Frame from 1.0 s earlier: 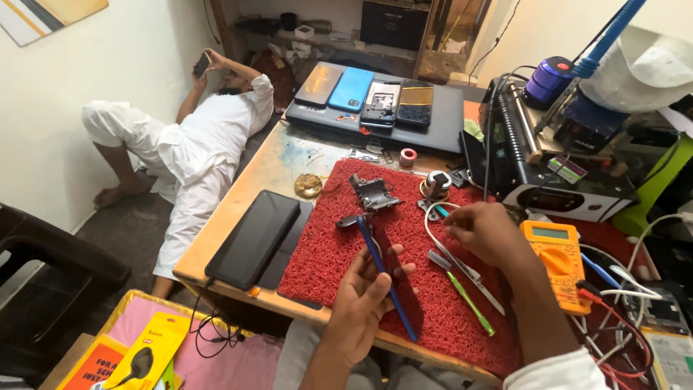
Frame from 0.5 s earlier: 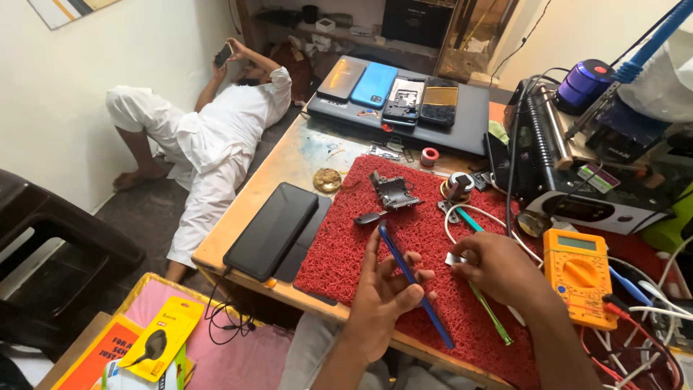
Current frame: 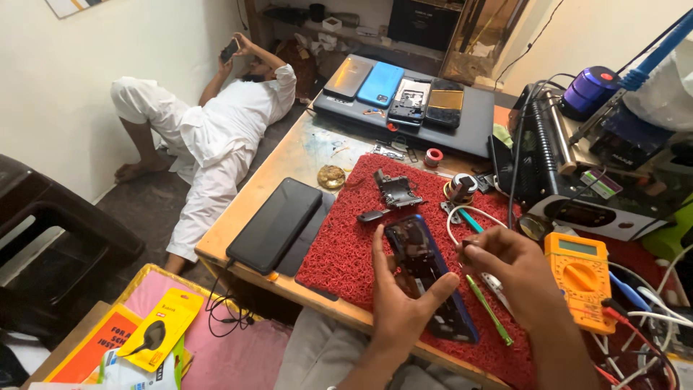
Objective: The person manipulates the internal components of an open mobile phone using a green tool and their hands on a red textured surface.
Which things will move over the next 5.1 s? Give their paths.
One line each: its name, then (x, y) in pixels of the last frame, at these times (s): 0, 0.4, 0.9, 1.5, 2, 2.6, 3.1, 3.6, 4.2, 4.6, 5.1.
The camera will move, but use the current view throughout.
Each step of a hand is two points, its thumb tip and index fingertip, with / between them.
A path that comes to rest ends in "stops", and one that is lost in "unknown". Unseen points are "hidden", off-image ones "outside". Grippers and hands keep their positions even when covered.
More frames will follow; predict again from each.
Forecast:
open blue mobile phone: (431, 278) (430, 282) (419, 304) stops
thin metal pry blade: (460, 248) (486, 271) (447, 264) (436, 254) (430, 252) (436, 254) (434, 254) (431, 255) (429, 253) (434, 257) (440, 261)
left hand: (451, 278)/(381, 226) (441, 270)/(399, 230) (415, 256)/(417, 248) (412, 256)/(417, 247) (414, 258)/(412, 245) stops
right hand: (471, 254)/(474, 249) (494, 260)/(491, 256) (453, 265)/(446, 255) (440, 261)/(438, 248) (430, 265)/(439, 247) (439, 263)/(443, 249) (437, 263)/(441, 247) (433, 266)/(439, 249) (431, 263)/(437, 246) (426, 265)/(435, 250) (428, 267)/(436, 254)

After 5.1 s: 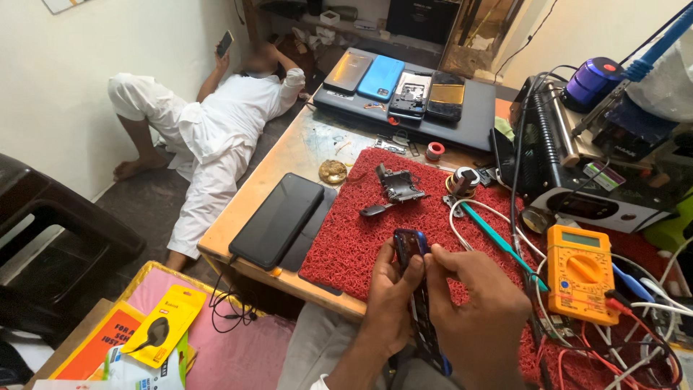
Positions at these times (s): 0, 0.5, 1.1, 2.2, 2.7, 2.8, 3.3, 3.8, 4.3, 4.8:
open blue mobile phone: (421, 301) (431, 309) (439, 313) (446, 318) (441, 315) (441, 315) (442, 317) stops
thin metal pry blade: (444, 255) (450, 259) (461, 264) (464, 267) (463, 268) (465, 267) (465, 267) (462, 267) stops
left hand: (416, 256)/(412, 242) (430, 269)/(431, 252) (436, 267)/(439, 258) (438, 271)/(439, 260) (438, 270)/(439, 259) (437, 270)/(439, 259) (436, 270)/(438, 260) (432, 273)/(437, 262) stops
right hand: (432, 262)/(440, 248) (455, 268)/(458, 254) (461, 274)/(470, 256) (462, 273)/(473, 259) (464, 279)/(470, 256) (465, 278)/(471, 254) (464, 275)/(471, 253) (462, 277)/(469, 254) (456, 279)/(461, 259) (460, 281)/(465, 261)

